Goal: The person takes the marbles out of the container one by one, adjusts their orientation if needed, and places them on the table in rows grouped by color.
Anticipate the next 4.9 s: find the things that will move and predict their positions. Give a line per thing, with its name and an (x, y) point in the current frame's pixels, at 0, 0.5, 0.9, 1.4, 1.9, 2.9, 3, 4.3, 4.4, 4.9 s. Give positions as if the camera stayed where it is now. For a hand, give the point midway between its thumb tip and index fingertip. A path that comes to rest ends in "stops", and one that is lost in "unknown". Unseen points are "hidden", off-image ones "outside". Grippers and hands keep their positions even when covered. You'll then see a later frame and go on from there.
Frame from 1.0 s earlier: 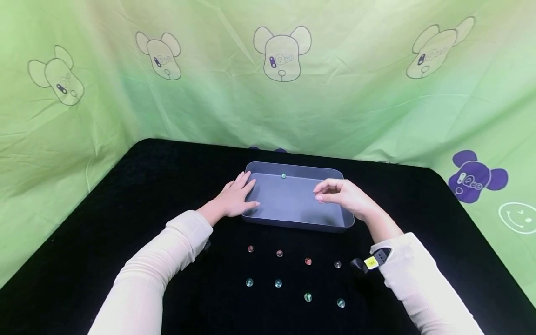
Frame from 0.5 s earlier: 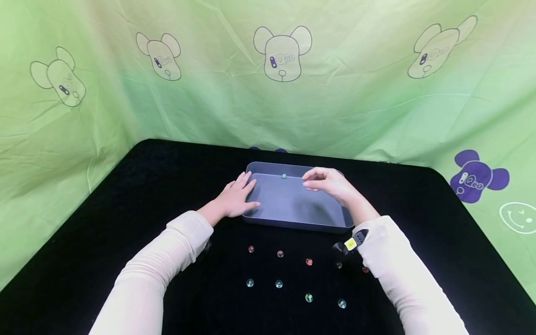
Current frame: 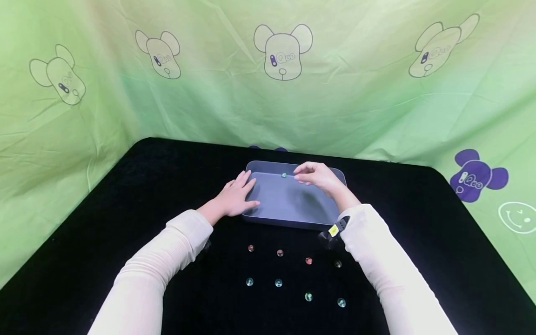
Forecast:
green glass marble: (284, 175) (284, 175) (284, 175) (284, 175) (284, 174) (286, 182) (286, 182) (287, 182) (288, 183) (295, 189)
right hand: (309, 175) (305, 174) (301, 174) (300, 174) (295, 175) (299, 181) (299, 181) (300, 181) (301, 182) (307, 191)

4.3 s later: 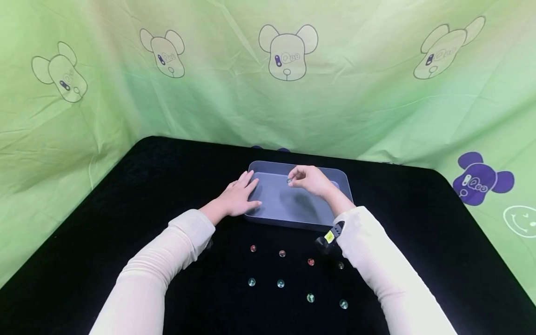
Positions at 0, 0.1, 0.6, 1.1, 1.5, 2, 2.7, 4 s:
green glass marble: (291, 182) (292, 183) (299, 190) (309, 199) (319, 210) (336, 223) (351, 245) (369, 288)
right hand: (303, 181) (304, 183) (310, 191) (321, 200) (332, 211) (349, 225) (365, 246) (384, 289)

